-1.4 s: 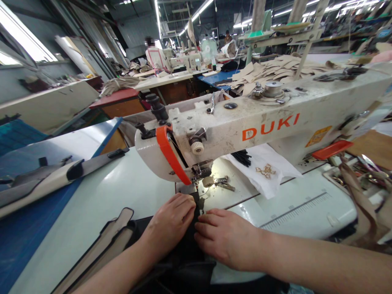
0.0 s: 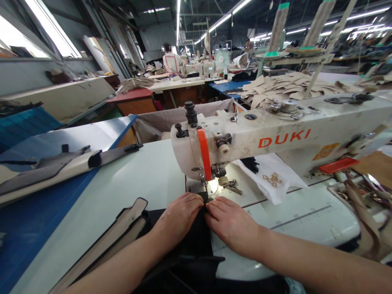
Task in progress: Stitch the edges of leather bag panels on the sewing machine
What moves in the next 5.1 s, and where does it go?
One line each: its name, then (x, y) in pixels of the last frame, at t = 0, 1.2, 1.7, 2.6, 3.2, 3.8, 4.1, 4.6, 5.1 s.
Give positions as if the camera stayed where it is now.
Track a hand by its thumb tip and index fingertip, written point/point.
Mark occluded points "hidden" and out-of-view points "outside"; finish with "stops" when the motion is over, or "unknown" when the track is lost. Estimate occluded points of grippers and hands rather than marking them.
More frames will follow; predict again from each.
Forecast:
black and beige leather bag panel: (186, 260) (191, 242) (192, 230) (193, 236) (193, 239) stops
left hand: (201, 205)/(205, 208) (201, 189)/(206, 195) (197, 185)/(203, 191) (200, 191)/(205, 190) (199, 194)/(207, 191) (203, 188)/(206, 190) (203, 187)/(206, 188) (205, 190)/(206, 195) (203, 190)/(204, 193)
right hand: (208, 223)/(207, 220) (210, 208)/(212, 206) (210, 203)/(213, 202) (211, 205)/(211, 203) (211, 208)/(212, 207) (212, 203)/(209, 201) (211, 202)/(210, 200) (210, 209)/(209, 206) (210, 207)/(210, 207)

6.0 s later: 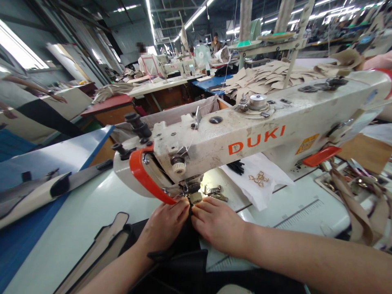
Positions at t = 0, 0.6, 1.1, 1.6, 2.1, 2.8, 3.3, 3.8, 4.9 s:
black and beige leather bag panel: (176, 268) (175, 272) (173, 271) (174, 266) (175, 263) (172, 272) (175, 280) (174, 275) (174, 267)
left hand: (186, 205)/(189, 210) (186, 207)/(190, 210) (181, 207)/(190, 209) (181, 201)/(187, 205) (180, 202)/(185, 204) (179, 212)/(189, 203) (182, 212)/(190, 208) stops
right hand: (195, 227)/(195, 225) (195, 225)/(193, 221) (194, 221)/(193, 219) (194, 217)/(194, 217) (195, 217)/(195, 217) (195, 227)/(191, 220) (194, 224)/(192, 220) (195, 223)/(193, 220) (193, 220)/(195, 219)

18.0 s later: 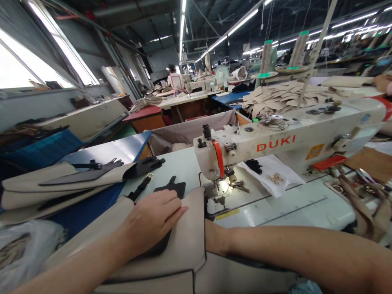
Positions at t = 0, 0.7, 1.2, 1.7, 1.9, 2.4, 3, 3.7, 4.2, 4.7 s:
black and beige leather bag panel: (153, 249) (147, 240) (154, 251) (163, 249) (168, 253) (168, 250) (165, 219) (169, 215) (164, 224) (166, 219)
right hand: (183, 244)/(168, 246) (187, 272)/(175, 240) (179, 272)/(172, 252) (203, 231)/(196, 232) (203, 211)/(202, 205) (207, 206)/(206, 207) (231, 207)/(226, 206) (269, 174)/(269, 177) (271, 175)/(268, 175) (268, 175)/(266, 177)

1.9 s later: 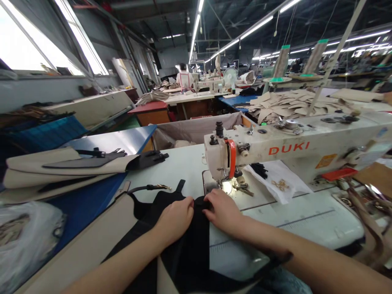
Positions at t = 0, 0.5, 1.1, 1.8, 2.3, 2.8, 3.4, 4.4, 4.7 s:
black and beige leather bag panel: (167, 249) (167, 246) (167, 214) (171, 210) (165, 219) (168, 214) (160, 230) (156, 246) (156, 250)
small gold metal ring: hidden hidden hidden hidden (273, 176) (273, 179) (242, 201) (215, 199) (209, 199)
left hand: (190, 205)/(192, 211) (203, 208)/(206, 204) (208, 204)/(209, 201) (210, 202)/(209, 203) (212, 202)/(209, 203) (212, 202)/(210, 202) (208, 206)/(210, 203) (209, 206)/(211, 205) (209, 206)/(213, 205)
right hand: (205, 209)/(204, 204) (209, 205)/(208, 206) (236, 209)/(230, 207) (275, 179)/(274, 182) (277, 180)/(273, 180) (275, 179)/(273, 182) (245, 205)/(245, 201) (214, 198)/(216, 197) (208, 197)/(210, 199)

